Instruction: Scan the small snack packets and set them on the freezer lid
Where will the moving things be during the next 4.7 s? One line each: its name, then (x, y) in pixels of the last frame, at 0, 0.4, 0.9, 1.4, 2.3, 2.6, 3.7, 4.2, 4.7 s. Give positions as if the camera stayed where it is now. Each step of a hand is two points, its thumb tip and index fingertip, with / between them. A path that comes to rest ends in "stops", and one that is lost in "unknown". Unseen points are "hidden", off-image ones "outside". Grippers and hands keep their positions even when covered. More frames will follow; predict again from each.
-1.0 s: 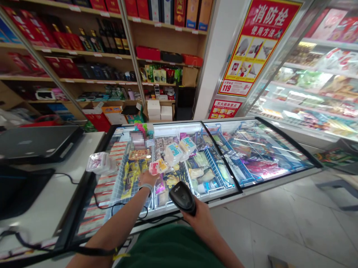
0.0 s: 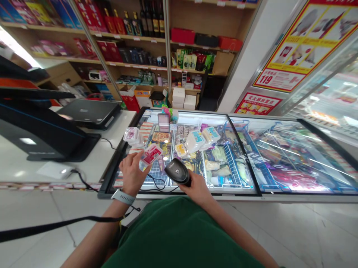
black barcode scanner: (178, 172) (176, 171) (174, 170) (175, 170) (178, 169) (188, 172) (199, 180) (193, 175) (180, 167)
red-label snack packet: (151, 155) (155, 153) (154, 153) (140, 145) (127, 132) stops
yellow-label snack packet: (181, 150) (181, 150) (181, 150) (181, 150) (181, 150) (181, 150) (173, 150) (168, 151) (155, 150)
left hand: (149, 164)/(143, 151) (152, 162)/(147, 150) (151, 161)/(147, 149) (143, 152)/(133, 144) (150, 136)/(140, 124) (170, 143)/(165, 131) (178, 155)/(168, 150) (166, 158)/(162, 151) (151, 158)/(146, 149)
right hand: (180, 184)/(181, 177) (178, 183)/(180, 176) (177, 182)/(178, 175) (177, 181)/(179, 175) (180, 180)/(181, 174) (189, 183)/(189, 178) (200, 191)/(200, 184) (194, 186)/(194, 180) (181, 179)/(181, 172)

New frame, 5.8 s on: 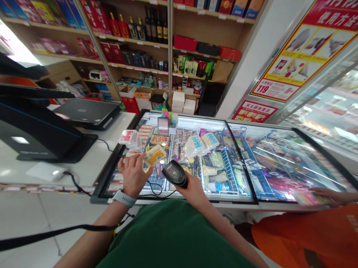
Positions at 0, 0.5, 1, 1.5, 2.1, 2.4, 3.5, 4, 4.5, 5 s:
black barcode scanner: (175, 174) (184, 166) (175, 175) (177, 177) (196, 185) (196, 185) (179, 173) (179, 172) (179, 173) (188, 178)
yellow-label snack packet: (154, 156) (162, 149) (126, 134) (130, 134) (126, 135) stops
blue-label snack packet: (195, 145) (195, 145) (195, 145) (195, 145) (195, 145) (193, 142) (160, 155) (160, 154) (155, 153) (155, 151)
left hand: (150, 165)/(145, 154) (160, 159)/(155, 148) (128, 140)/(118, 138) (144, 139)/(133, 130) (190, 138)/(204, 136) (186, 142)/(194, 135) (158, 163)/(153, 152) (158, 162)/(153, 152) (157, 159)/(148, 153) unknown
right hand: (176, 185)/(177, 178) (183, 176)/(184, 170) (177, 186)/(177, 180) (179, 190)/(180, 184) (197, 199)/(198, 194) (197, 198)/(198, 193) (180, 185)/(182, 178) (179, 184)/(181, 178) (179, 184)/(181, 179) (188, 189)/(189, 183)

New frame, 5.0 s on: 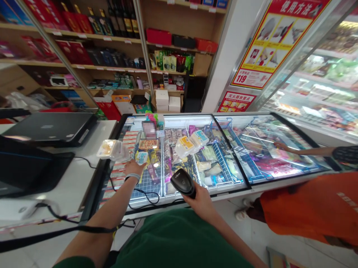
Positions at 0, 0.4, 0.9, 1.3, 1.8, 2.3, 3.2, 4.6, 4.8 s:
black barcode scanner: (183, 183) (187, 186) (193, 186) (187, 184) (173, 186) (171, 185) (177, 186) (196, 186) (192, 185)
yellow-label snack packet: (185, 144) (185, 144) (185, 144) (165, 154) (148, 171) (149, 171) (139, 159) hidden hidden
red-label snack packet: hidden hidden hidden (185, 146) (185, 146) (185, 146) (185, 146) (183, 147) (174, 148)
right hand: (184, 195)/(185, 188) (189, 198)/(190, 191) (195, 200)/(195, 193) (189, 197)/(189, 189) (179, 199)/(179, 192) (178, 197)/(178, 191) (180, 198)/(181, 192) (196, 199)/(197, 192) (193, 197)/(194, 190)

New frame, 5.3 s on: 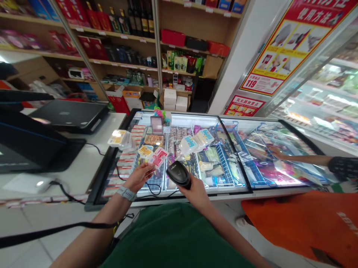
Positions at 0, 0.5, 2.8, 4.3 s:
black barcode scanner: (178, 174) (174, 176) (195, 179) (174, 174)
red-label snack packet: (159, 157) (155, 160) (146, 147) (146, 147)
blue-label snack packet: (189, 144) (189, 144) hidden (153, 157)
right hand: (180, 186)/(181, 179) (176, 187)/(177, 180) (195, 190)/(197, 186) (176, 184)/(177, 178)

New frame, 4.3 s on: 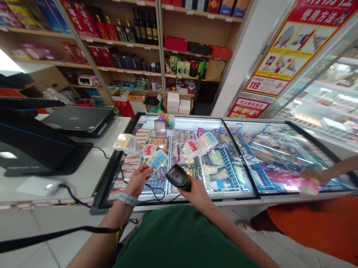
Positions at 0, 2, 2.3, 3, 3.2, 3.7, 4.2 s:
black barcode scanner: (178, 178) (199, 179) (193, 178) (185, 177) (181, 175) (177, 176) (177, 175)
blue-label snack packet: (157, 160) (149, 150) stops
red-label snack packet: (192, 147) (193, 146) (186, 148) (163, 153) (157, 155) (155, 158) (155, 158)
left hand: (153, 168)/(149, 169) (191, 143)/(188, 144) unknown
right hand: (180, 189)/(181, 183) (199, 191)/(201, 185) (194, 189)/(196, 184) (187, 188)/(187, 180) (183, 187)/(184, 180) (179, 187)/(180, 181) (180, 187)/(180, 179)

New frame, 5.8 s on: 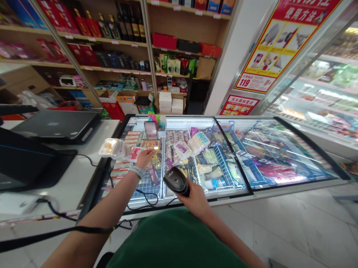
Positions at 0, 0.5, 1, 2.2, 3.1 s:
black barcode scanner: (176, 182) (189, 184) (182, 185) (163, 178) (162, 181)
purple-label snack packet: (182, 150) (175, 149) (168, 147) (134, 159) (128, 160)
right hand: (179, 194)/(180, 188) (190, 195)/(191, 191) (183, 197)/(183, 190) (165, 189)/(166, 182) (165, 192)/(164, 186)

